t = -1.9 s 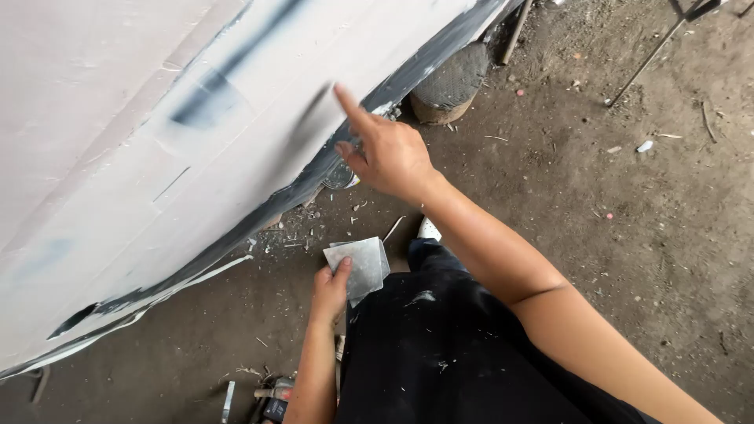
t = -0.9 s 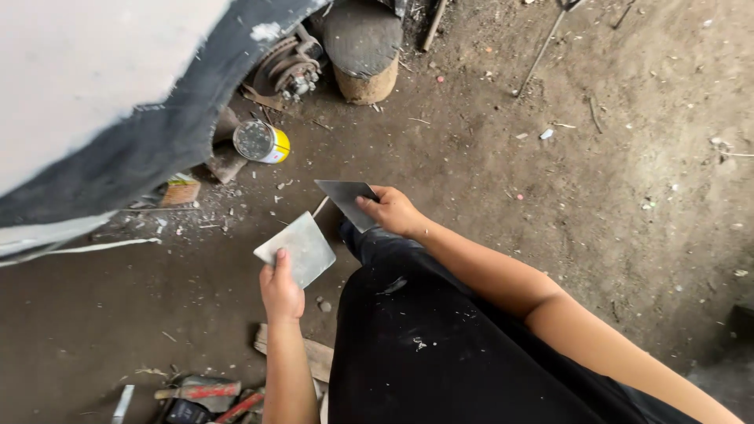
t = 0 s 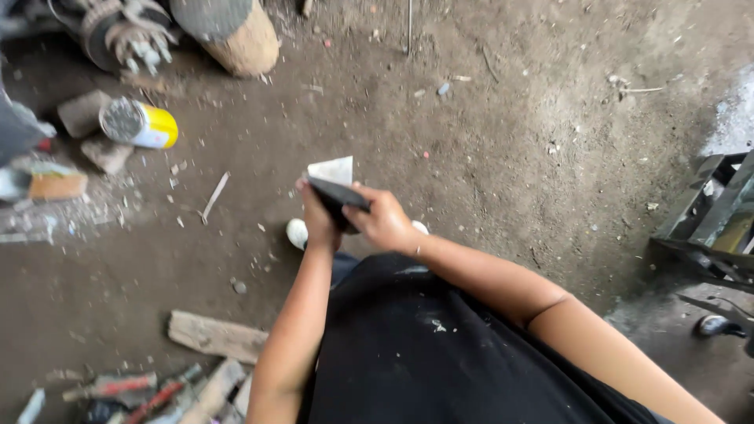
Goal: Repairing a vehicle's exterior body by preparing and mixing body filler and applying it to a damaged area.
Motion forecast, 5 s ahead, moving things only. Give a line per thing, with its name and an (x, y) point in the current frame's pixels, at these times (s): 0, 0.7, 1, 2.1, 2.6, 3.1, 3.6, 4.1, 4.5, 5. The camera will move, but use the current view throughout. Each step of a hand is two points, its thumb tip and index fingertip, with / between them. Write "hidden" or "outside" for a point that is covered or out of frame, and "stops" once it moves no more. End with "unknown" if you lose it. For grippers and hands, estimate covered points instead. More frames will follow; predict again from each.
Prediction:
flat steel filler spreader: (331, 173) (458, 227) (433, 271) (482, 253) (462, 227) (455, 234) (474, 234) (482, 247) (511, 291) (526, 249)
flat steel filler spreader: (339, 197) (465, 206) (471, 305) (493, 245) (476, 226) (464, 226) (472, 214) (500, 257) (597, 310) (604, 275)
left hand: (300, 185)/(335, 175) (454, 220)/(449, 202) (428, 281)/(438, 265) (480, 257)/(468, 234) (464, 231)/(454, 216) (461, 231)/(448, 217) (484, 234)/(465, 218) (493, 250)/(472, 234) (498, 289)/(503, 275) (520, 248)/(517, 231)
right hand: (346, 208)/(336, 193) (466, 228)/(457, 221) (482, 317)/(474, 290) (496, 252)/(488, 245) (479, 237)/(472, 229) (469, 233)/(462, 226) (475, 231)/(467, 226) (503, 262)/(496, 263) (597, 310)/(591, 305) (602, 287)/(594, 266)

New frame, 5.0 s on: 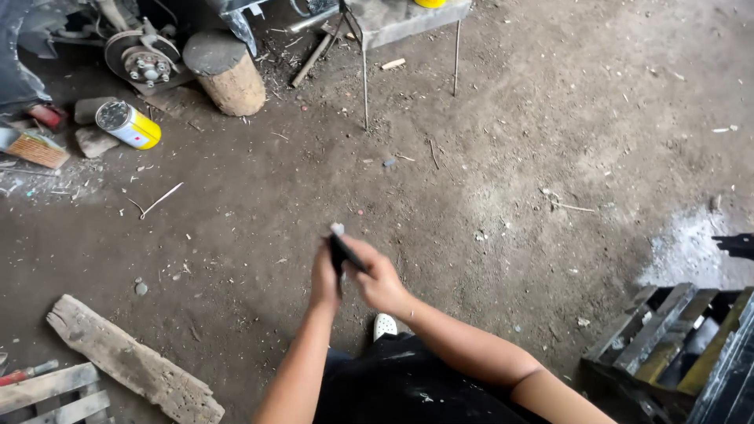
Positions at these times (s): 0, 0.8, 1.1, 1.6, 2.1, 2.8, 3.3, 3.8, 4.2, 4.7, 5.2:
flat steel filler spreader: (337, 253) (260, 261) (246, 276) (194, 291) (241, 296) (196, 350) (208, 349) (143, 270) (220, 220) (227, 236) (161, 287)
flat steel filler spreader: (349, 253) (275, 245) (265, 244) (278, 306) (232, 282) (233, 368) (224, 357) (179, 296) (233, 223) (237, 246) (218, 271)
left hand: (323, 244)/(337, 238) (259, 265)/(263, 239) (248, 282)/(255, 259) (189, 298)/(195, 279) (242, 299)/(243, 288) (182, 350)/(174, 313) (175, 347)/(177, 342) (191, 275)/(204, 268) (243, 334)/(243, 278) (245, 280)/(203, 236) (139, 346)/(155, 239)
right hand: (347, 267)/(337, 239) (272, 265)/(265, 249) (266, 263)/(265, 261) (286, 300)/(277, 263) (250, 291)/(240, 281) (216, 351)/(220, 343) (210, 346)/(239, 338) (226, 291)/(205, 288) (253, 233)/(241, 232) (253, 256)/(250, 268) (241, 283)/(226, 287)

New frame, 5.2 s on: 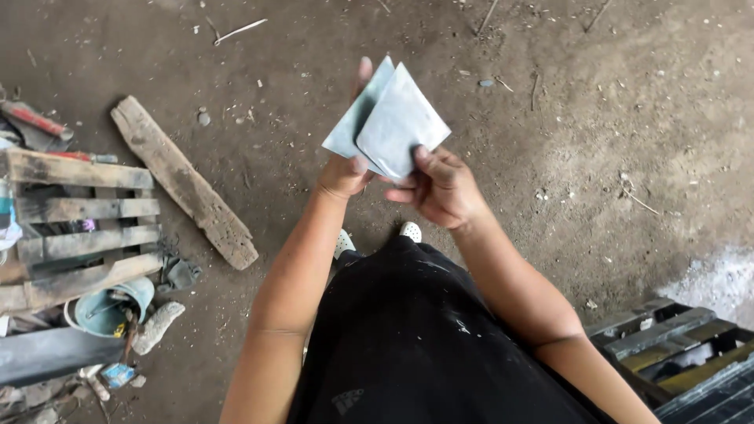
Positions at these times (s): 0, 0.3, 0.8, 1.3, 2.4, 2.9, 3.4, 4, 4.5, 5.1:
flat steel filler spreader: (357, 118) (308, 115) (354, 139) (359, 174) (304, 132) (325, 177) (322, 131) (319, 143) (314, 152) (294, 176)
flat steel filler spreader: (402, 125) (428, 141) (385, 128) (408, 118) (325, 187) (378, 148) (330, 176) (311, 191) (321, 135) (340, 126)
left hand: (362, 169)/(364, 62) (277, 157)/(293, 58) (343, 177)/(352, 95) (298, 151)/(359, 127) (301, 162)/(309, 127) (298, 163)/(312, 153) (292, 138)/(332, 124) (279, 138)/(323, 118) (270, 160)/(297, 120) (298, 175)/(308, 152)
right hand: (423, 147)/(399, 145) (435, 165)/(435, 128) (388, 145)/(381, 108) (403, 130)/(400, 85) (332, 183)/(320, 156) (376, 168)/(364, 144) (335, 182)/(330, 152) (319, 203)/(300, 168) (313, 158)/(305, 123) (334, 145)/(336, 139)

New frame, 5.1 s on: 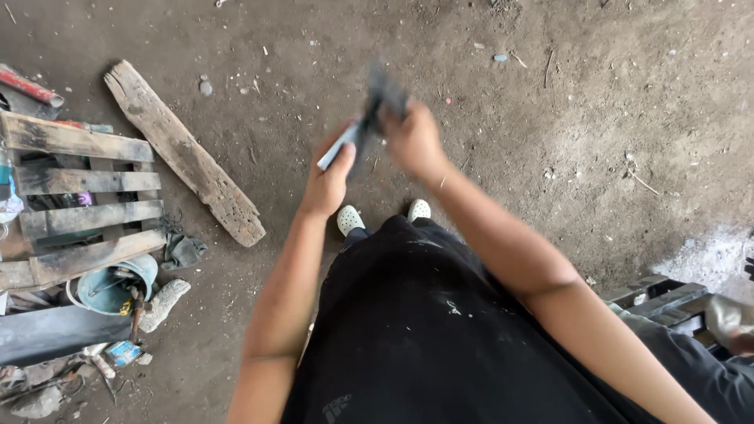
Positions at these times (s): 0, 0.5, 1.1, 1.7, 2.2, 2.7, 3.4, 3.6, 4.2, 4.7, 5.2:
flat steel filler spreader: (343, 146) (318, 127) (331, 136) (418, 207) (465, 176) (431, 102) outside outside outside outside hidden
flat steel filler spreader: (386, 94) (385, 141) (376, 143) (422, 214) (478, 172) (436, 98) outside outside outside outside outside
left hand: (350, 145)/(356, 121) (318, 137)/(318, 115) (315, 142)/(321, 137) (427, 168)/(426, 160) (408, 203)/(405, 203) (469, 162)/(452, 141) (447, 6)/outside outside outside outside outside
right hand: (381, 114)/(381, 108) (391, 146)/(396, 102) (372, 164)/(376, 130) (415, 195)/(409, 185) (505, 151)/(485, 153) (474, 130)/(448, 124) outside outside outside outside outside

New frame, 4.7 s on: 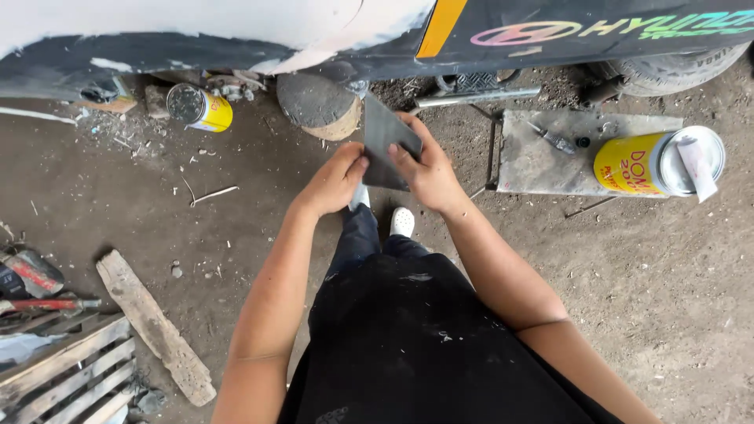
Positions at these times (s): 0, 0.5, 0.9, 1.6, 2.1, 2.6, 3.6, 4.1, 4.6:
flat steel filler spreader: (357, 194) hidden hidden hidden hidden hidden (295, 152) (311, 162) (315, 210)
flat steel filler spreader: (388, 144) (378, 3) (371, 23) (377, 8) (380, 7) (371, 11) (349, 134) (332, 190) (328, 209)
left hand: (364, 161)/(367, 153) (349, 110)/(350, 86) (353, 122)/(356, 104) (339, 133)/(346, 118) (337, 135)/(343, 121) (342, 136)/(349, 124) (303, 154)/(293, 143) (312, 160)/(323, 163) (297, 201)/(285, 199)
right hand: (390, 148)/(391, 120) (378, 2)/outside (377, 42)/outside (380, 7)/outside (383, 1)/outside (374, 8)/outside (349, 142)/(352, 118) (330, 198)/(315, 170) (327, 219)/(318, 193)

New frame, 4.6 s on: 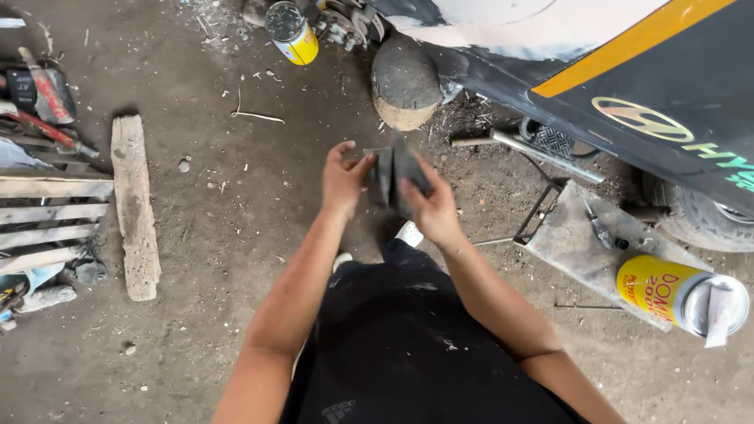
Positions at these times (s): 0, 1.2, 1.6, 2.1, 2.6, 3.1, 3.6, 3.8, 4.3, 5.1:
flat steel filler spreader: (379, 172) (261, 293) (275, 295) (378, 335) (244, 239) (28, 126) outside outside outside outside
flat steel filler spreader: (408, 174) (290, 289) (343, 313) (389, 346) (252, 230) (38, 86) outside outside outside outside
left hand: (370, 155)/(357, 147) (268, 292)/(266, 269) (267, 292)/(277, 282) (369, 338)/(367, 311) (220, 241)/(222, 253) (0, 143)/(16, 120) outside outside outside outside
right hand: (403, 182)/(405, 155) (312, 278)/(316, 263) (343, 301)/(346, 291) (380, 321)/(382, 308) (254, 232)/(257, 230) (43, 88)/(46, 85) outside outside outside outside

